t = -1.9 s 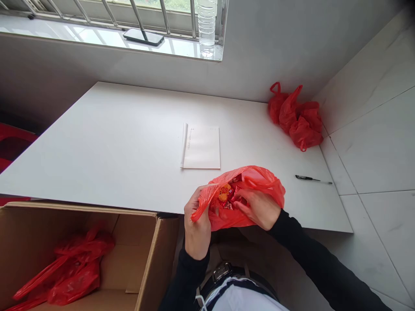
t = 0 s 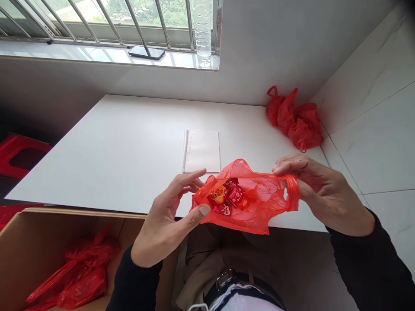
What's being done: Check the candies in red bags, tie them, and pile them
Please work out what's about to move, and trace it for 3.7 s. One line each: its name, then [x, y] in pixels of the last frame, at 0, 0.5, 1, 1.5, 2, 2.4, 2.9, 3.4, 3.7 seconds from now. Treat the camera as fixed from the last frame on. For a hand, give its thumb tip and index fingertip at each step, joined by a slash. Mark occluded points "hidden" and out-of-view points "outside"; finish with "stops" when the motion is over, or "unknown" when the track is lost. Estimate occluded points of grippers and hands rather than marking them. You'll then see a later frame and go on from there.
red plastic bag of candies: [243, 199] [244, 199] [244, 194] [222, 194] [241, 201] [233, 194] [226, 204] [223, 200] [222, 203]
left hand: [207, 203]/[205, 172] [213, 191]/[210, 191] [185, 177]/[191, 197] [273, 218]/[265, 198] [229, 172]/[236, 165] [234, 200]/[225, 203] [217, 199]/[223, 187] [198, 209]/[200, 187] [199, 213]/[197, 194]
right hand: [285, 179]/[276, 176] [294, 171]/[285, 171] [334, 170]/[309, 173] [262, 207]/[251, 213] [245, 179]/[243, 178] [237, 208]/[228, 182] [227, 190]/[222, 193] [250, 173]/[249, 177] [253, 185]/[255, 190]

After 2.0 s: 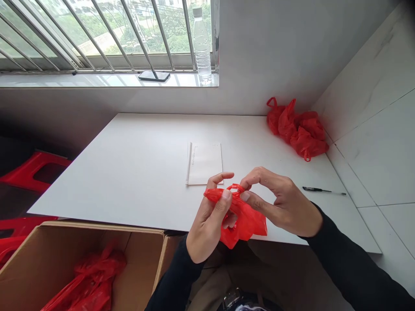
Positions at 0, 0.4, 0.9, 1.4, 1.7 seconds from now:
red plastic bag of candies: [241, 218] [233, 211] [227, 220] [226, 215] [226, 216]
left hand: [228, 189]/[236, 181] [234, 217]/[226, 219] [219, 214]/[224, 203] [201, 224]/[203, 202] [203, 227]/[200, 208]
right hand: [245, 196]/[242, 195] [238, 225]/[228, 198] [228, 205]/[224, 208] [252, 187]/[251, 190] [256, 198]/[259, 203]

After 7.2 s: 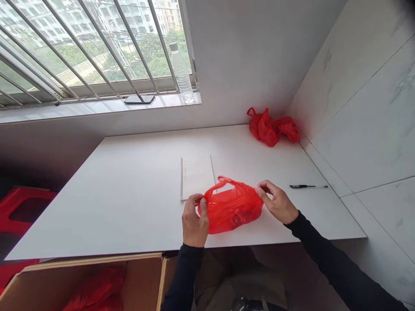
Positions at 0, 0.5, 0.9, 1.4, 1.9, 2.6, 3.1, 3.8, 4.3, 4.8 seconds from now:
red plastic bag of candies: [231, 208] [232, 211] [226, 216] [222, 229] [234, 230] [231, 231] [235, 231] [237, 230] stops
red and white candy packet: hidden hidden hidden hidden hidden [233, 218] [232, 219] [232, 227] [236, 224] [238, 224]
left hand: [206, 201]/[207, 197] [210, 208]/[210, 202] [210, 214]/[204, 216] [203, 224]/[200, 216] [211, 229]/[212, 229] [204, 224]/[207, 224] [221, 225]/[220, 220] [227, 228]/[228, 225] [227, 227]/[229, 223] [224, 224]/[225, 217]
right hand: [255, 189]/[256, 193] [250, 200]/[243, 194] [246, 212]/[246, 216] [238, 225]/[236, 227] [249, 224]/[244, 225] [235, 216]/[245, 214] [235, 219]/[237, 213] [233, 221]/[233, 220] [236, 224]/[234, 219] [239, 217]/[232, 217]

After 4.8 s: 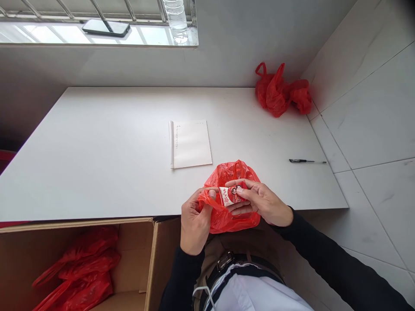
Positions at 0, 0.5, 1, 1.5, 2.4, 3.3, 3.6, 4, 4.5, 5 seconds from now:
red plastic bag of candies: [232, 200] [233, 199] [231, 198] [231, 199] [229, 199] [224, 199] stops
left hand: [217, 195]/[219, 188] [220, 197]/[220, 187] [214, 197]/[213, 189] [210, 194]/[209, 189] [209, 195]/[206, 189] [199, 191]/[202, 187] [200, 191]/[204, 187] [202, 192]/[205, 188] stops
right hand: [235, 188]/[227, 188] [237, 186]/[226, 187] [233, 192]/[227, 189] [232, 200]/[230, 193] [232, 209]/[232, 186] [234, 186]/[230, 198] [234, 191]/[229, 195] [235, 201]/[234, 190] [240, 182]/[232, 192] [240, 181]/[231, 192]

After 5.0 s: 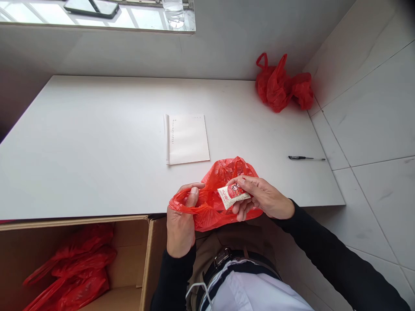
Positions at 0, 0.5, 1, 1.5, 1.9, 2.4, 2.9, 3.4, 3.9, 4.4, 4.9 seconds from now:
red and white candy packet: [233, 193] [220, 205] stops
long pink candy packet: hidden hidden hidden hidden hidden [219, 194] [218, 192] [222, 182] [229, 184] [225, 189] [224, 186]
left hand: [197, 190]/[201, 189] [194, 191]/[199, 189] [193, 201]/[198, 192] [193, 199]/[196, 191] [205, 203]/[203, 193] [205, 205]/[206, 193] [203, 204]/[203, 195] [199, 200]/[195, 189] [197, 197]/[193, 188] stops
right hand: [238, 179]/[229, 190] [238, 188]/[236, 168] [251, 172]/[253, 158] [249, 163]/[246, 156] [264, 197]/[253, 181] [236, 195]/[227, 188] [221, 194]/[220, 192] [224, 171]/[225, 171] [222, 174]/[221, 167] [225, 169]/[218, 173] [225, 166]/[218, 169]

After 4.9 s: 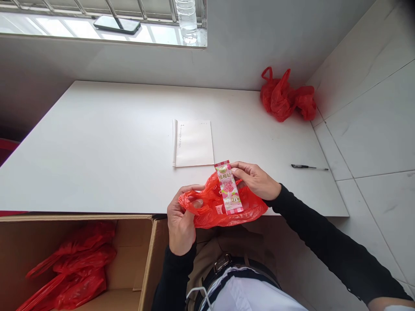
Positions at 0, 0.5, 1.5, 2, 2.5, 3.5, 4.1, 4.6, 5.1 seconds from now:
red plastic bag of candies: [223, 203] [222, 202] [226, 199] [230, 200] [234, 203] [227, 193] [234, 194] [232, 203] [221, 198]
long pink candy packet: [229, 187] [225, 185] [225, 201] [225, 201] [225, 201] hidden hidden hidden hidden
left hand: [202, 200]/[199, 192] [201, 199]/[198, 191] [202, 203]/[202, 202] [195, 214]/[194, 217] [183, 210]/[184, 192] [270, 210]/[269, 203] [242, 198]/[243, 200] [219, 191]/[235, 170] [195, 211]/[195, 188]
right hand: [230, 170]/[223, 172] [229, 168]/[221, 170] [254, 182]/[249, 171] [275, 159]/[274, 158] [310, 170]/[317, 177] [248, 212]/[243, 205] [247, 184]/[233, 169] [229, 182]/[229, 186] [251, 176]/[250, 182]

